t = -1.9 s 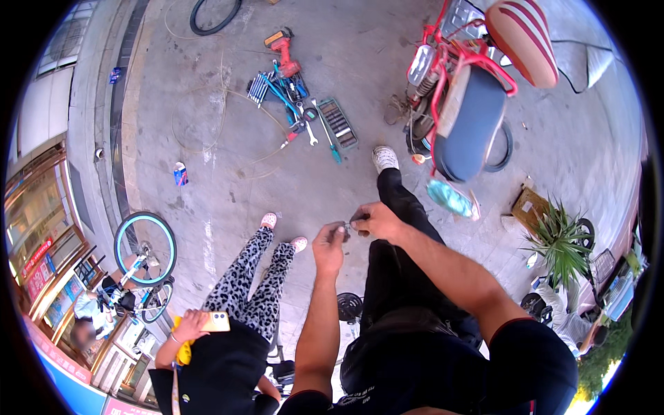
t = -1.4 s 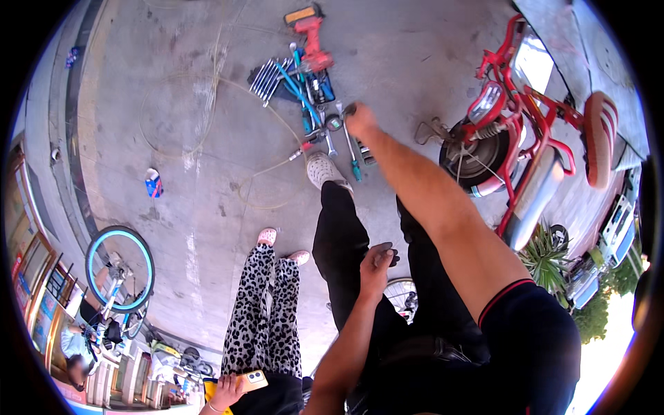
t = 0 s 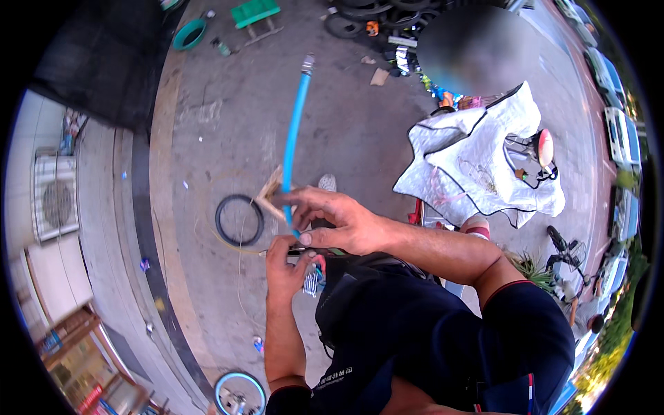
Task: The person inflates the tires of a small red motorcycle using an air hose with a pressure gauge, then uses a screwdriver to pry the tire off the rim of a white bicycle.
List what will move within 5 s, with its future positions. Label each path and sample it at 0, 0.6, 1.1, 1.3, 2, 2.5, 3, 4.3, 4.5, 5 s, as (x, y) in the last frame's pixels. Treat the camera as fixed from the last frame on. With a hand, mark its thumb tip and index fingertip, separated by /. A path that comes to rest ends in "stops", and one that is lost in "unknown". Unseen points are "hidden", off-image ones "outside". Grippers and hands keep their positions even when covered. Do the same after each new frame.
tire inflator gun with pressure gauge and blue tube: (309, 245) (339, 44) (416, 42) (448, 68) (431, 77) (401, 104) (389, 89) (433, 138) (434, 141) (421, 147)
thin yellowish air hose: (252, 252) (341, 131) hidden hidden hidden hidden (349, 150) (362, 114) (359, 111) (351, 121)
left hand: (313, 248)/(299, 238) (354, 15)/(363, 15) (404, 4)/(405, 12) (412, 1)/(410, 8) (455, 41)/(455, 44) (443, 107)/(452, 114) (414, 105)/(425, 109) (443, 117)/(446, 115) (440, 121)/(442, 118) (423, 128)/(421, 127)
right hand: (308, 233)/(289, 202) (365, 43)/(370, 32) (426, 39)/(432, 39) (445, 44)/(449, 48) (443, 63)/(447, 65) (415, 102)/(418, 103) (400, 88)/(403, 90) (443, 96)/(445, 99) (445, 101)/(445, 103) (439, 111)/(435, 114)

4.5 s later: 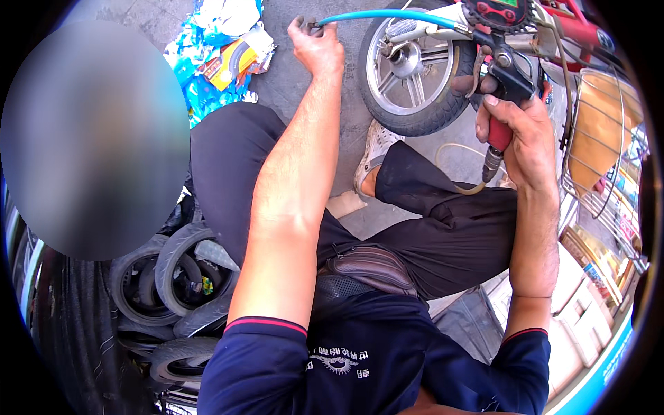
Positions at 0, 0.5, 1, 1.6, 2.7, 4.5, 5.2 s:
tire inflator gun with pressure gauge and blue tube: (500, 47) (446, 41) (443, 43) (429, 41) (431, 40) stops
thin yellowish air hose: (454, 185) (459, 164) (464, 167) (466, 169) (472, 175) stops
left hand: (337, 21)/(306, 20) (362, 45)/(354, 51) (370, 48)/(360, 51) (366, 48)/(355, 53) (371, 55)/(360, 52) stops
right hand: (491, 96)/(482, 83) (454, 66)/(446, 68) (457, 66)/(450, 60) (453, 67)/(447, 57) (468, 62)/(454, 46) (470, 57)/(456, 54) (469, 59)/(454, 56)

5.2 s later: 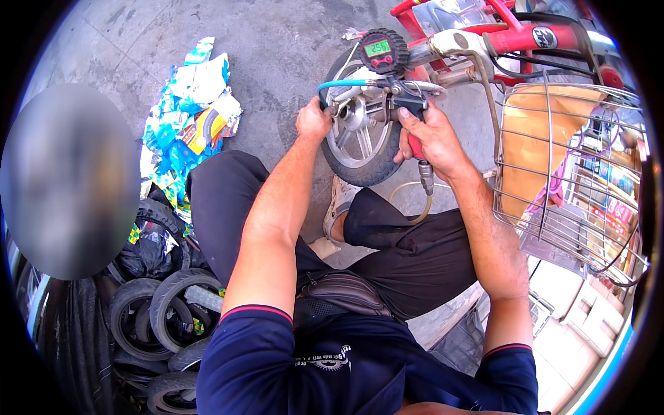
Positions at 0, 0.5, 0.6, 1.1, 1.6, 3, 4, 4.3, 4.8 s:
tire inflator gun with pressure gauge and blue tube: (393, 81) (369, 82) (344, 94) (336, 247) (550, 291) (482, 128) stops
thin yellowish air hose: (415, 221) (424, 203) (425, 196) (450, 265) (577, 313) (639, 207) (581, 158) hidden hidden
left hand: (330, 110)/(321, 106) (275, 80)/(265, 85) (258, 91)/(244, 98) (379, 293)/(380, 282) (556, 352)/(548, 353) (613, 144)/(606, 144) (604, 89)/(599, 83) (587, 61)/(582, 57) unknown
right hand: (401, 109)/(389, 109) (383, 117)/(377, 114) (364, 132)/(359, 124) (368, 292)/(362, 267) (544, 296)/(544, 300) (639, 215)/(637, 209) (584, 177)/(581, 172) (580, 185)/(576, 184) (597, 128)/(593, 127)

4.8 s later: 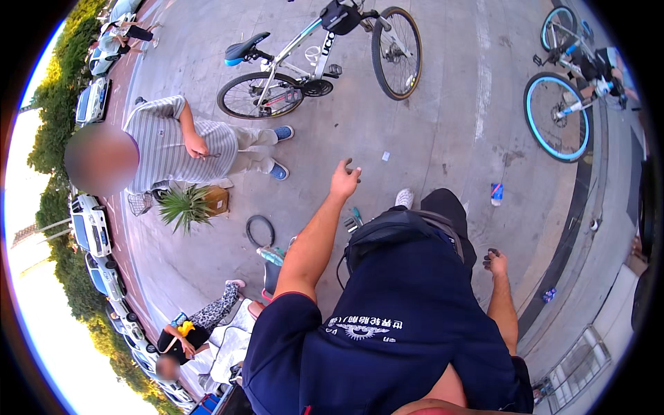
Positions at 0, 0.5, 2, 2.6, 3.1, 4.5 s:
white bicycle: (316, 60) (316, 60) (329, 80) (364, 73) (430, 88) (526, 261)
left hand: (358, 170)/(350, 161) (305, 109)/(284, 112) (268, 69)/(271, 68) (285, 41)/(286, 40) (374, 30)/(373, 28) (568, 231)/(569, 225)
right hand: (488, 252)/(487, 250) (474, 124)/(473, 123) (364, 45)/(393, 37) (369, 75)/(399, 84) (448, 108)/(469, 133) (504, 356)/(497, 367)

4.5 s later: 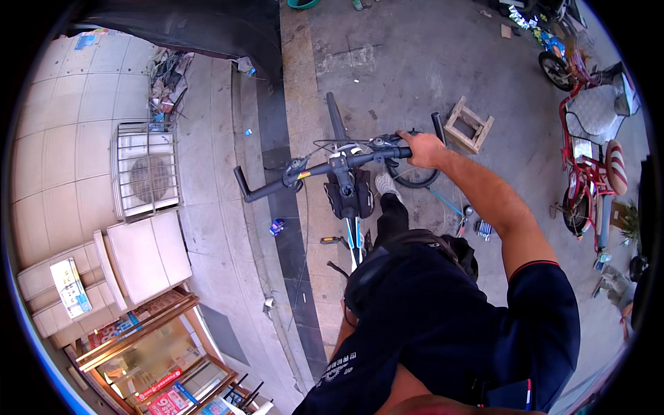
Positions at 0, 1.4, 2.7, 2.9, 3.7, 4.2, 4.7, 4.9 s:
white bicycle: (353, 216) (312, 27) (338, 19) (336, 25) (352, 26) (358, 32) (358, 42) (353, 42)
left hand: (360, 292)/(356, 294) (331, 57)/(331, 70) (378, 4)/(383, 17) (373, 7)/(377, 18) outside/(382, 6) (394, 4)/(391, 12) (393, 14)/(392, 18) (392, 14)/(391, 18)
right hand: (413, 157)/(403, 131) outside outside outside outside outside outside outside

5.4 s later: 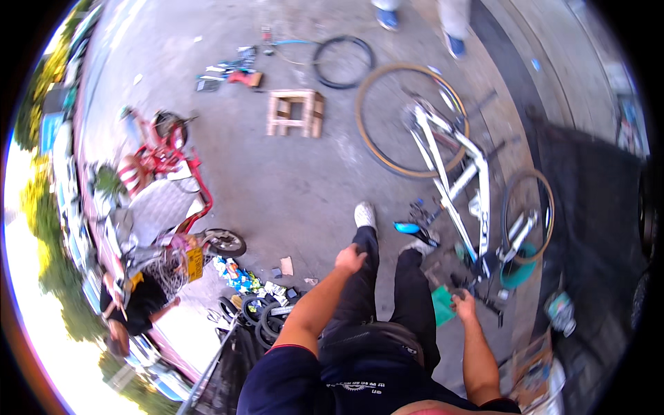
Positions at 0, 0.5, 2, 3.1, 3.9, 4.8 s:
left hand: (363, 258)/(357, 253) (258, 278)/(262, 280) (195, 246)/(199, 251) (237, 237)/(248, 244) (252, 266)/(258, 262) (246, 270)/(245, 266)
right hand: (455, 294)/(457, 288) (430, 173)/(429, 164) (205, 106)/(209, 101) (208, 113)/(210, 109) (214, 289)/(218, 289) (229, 264)/(230, 262)

